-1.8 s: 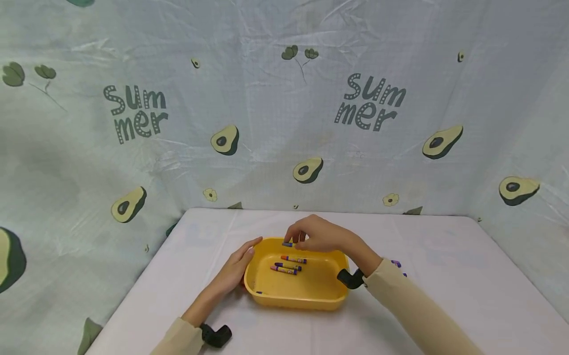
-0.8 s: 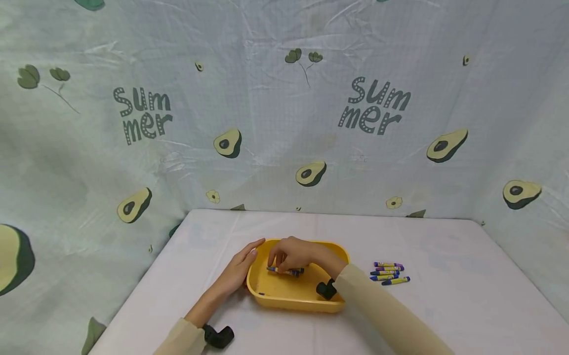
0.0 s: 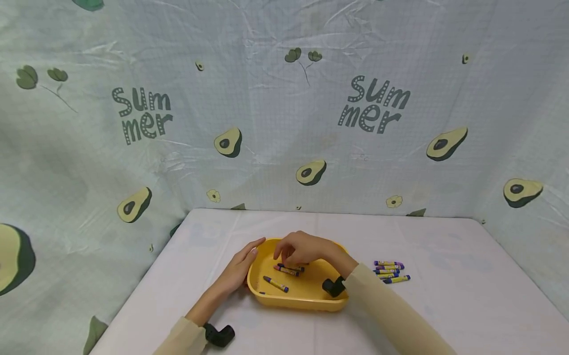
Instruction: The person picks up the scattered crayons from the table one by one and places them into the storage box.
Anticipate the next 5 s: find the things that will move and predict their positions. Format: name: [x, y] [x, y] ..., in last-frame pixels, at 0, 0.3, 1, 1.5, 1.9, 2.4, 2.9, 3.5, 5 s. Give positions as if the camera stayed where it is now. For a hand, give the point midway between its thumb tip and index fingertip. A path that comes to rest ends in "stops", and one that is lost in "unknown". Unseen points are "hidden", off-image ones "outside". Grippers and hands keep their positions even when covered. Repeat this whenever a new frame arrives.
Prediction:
pink-tipped crayon: [388, 263] [388, 263] [388, 263] [388, 263] [388, 263] [388, 263] [388, 263] [389, 262] [380, 251]
right hand: [276, 262] [293, 256] [365, 256] [377, 253] [379, 256] [380, 260] [382, 262] [382, 264] [370, 249]

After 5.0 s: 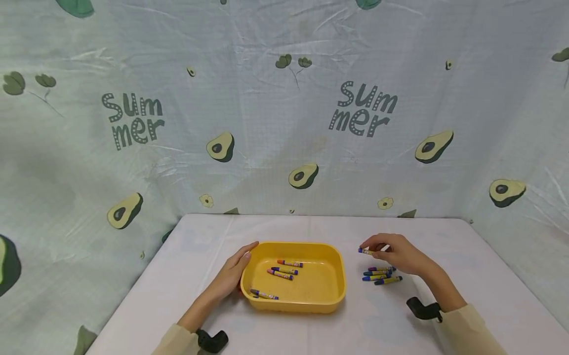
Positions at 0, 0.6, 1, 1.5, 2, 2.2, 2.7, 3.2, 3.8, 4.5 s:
pink-tipped crayon: [371, 252] [342, 240] [310, 237] [290, 249] [276, 262] [273, 266] [274, 272] [273, 285] stops
right hand: [362, 251] [334, 240] [304, 237] [282, 250] [268, 262] [263, 264] [263, 270] [267, 268] [298, 258] [358, 263]

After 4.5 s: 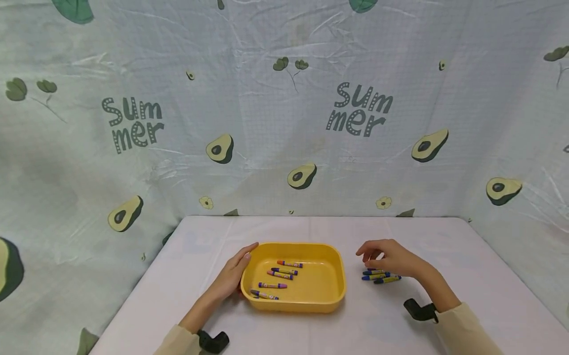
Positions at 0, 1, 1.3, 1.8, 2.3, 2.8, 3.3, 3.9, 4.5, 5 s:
purple-tipped crayon: [380, 264] [380, 264] [382, 264] [383, 264] [382, 259] [380, 257] [378, 257] [372, 253] [333, 236] [298, 251]
right hand: [358, 261] [374, 266] [374, 266] [376, 266] [374, 262] [372, 260] [369, 259] [363, 254] [326, 238] [288, 252]

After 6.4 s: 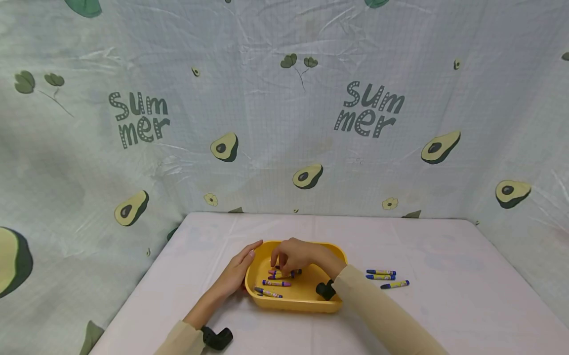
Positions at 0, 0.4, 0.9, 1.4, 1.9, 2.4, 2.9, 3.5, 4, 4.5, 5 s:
right hand: [273, 271] [279, 264] [317, 260] [368, 264] [375, 273] [374, 275] [377, 280] [376, 279] [375, 279] [376, 273] [377, 268]

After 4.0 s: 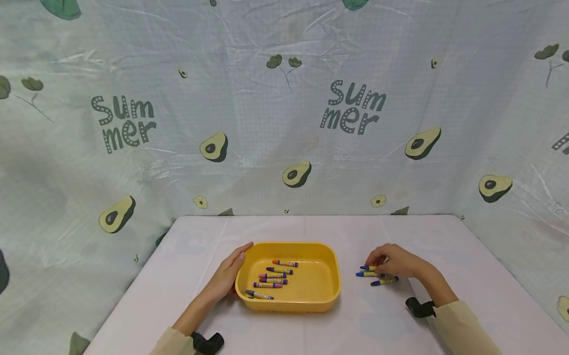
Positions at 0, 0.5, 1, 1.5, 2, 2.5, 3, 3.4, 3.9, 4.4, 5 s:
dark blue-tipped crayon: [373, 267] [373, 262] [375, 258] [374, 257] [370, 257] [358, 249] [322, 242] [289, 249] [268, 266] [269, 274] [270, 277]
right hand: [366, 271] [366, 266] [368, 260] [368, 259] [364, 259] [352, 249] [317, 243] [283, 251] [261, 267] [262, 276] [263, 277]

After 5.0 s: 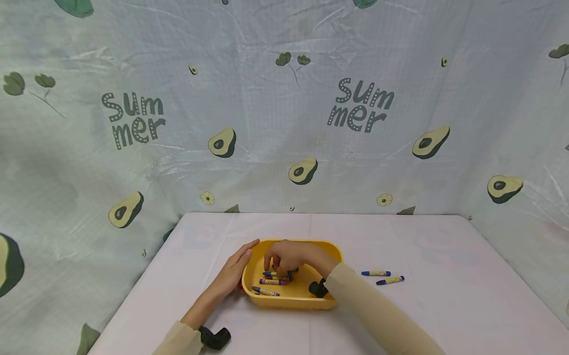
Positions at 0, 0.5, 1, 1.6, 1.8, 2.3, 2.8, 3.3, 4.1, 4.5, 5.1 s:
right hand: [268, 274] [277, 267] [324, 258] [370, 267] [371, 267] [370, 271] [370, 271] [369, 273] [370, 274] [370, 273] [370, 270]

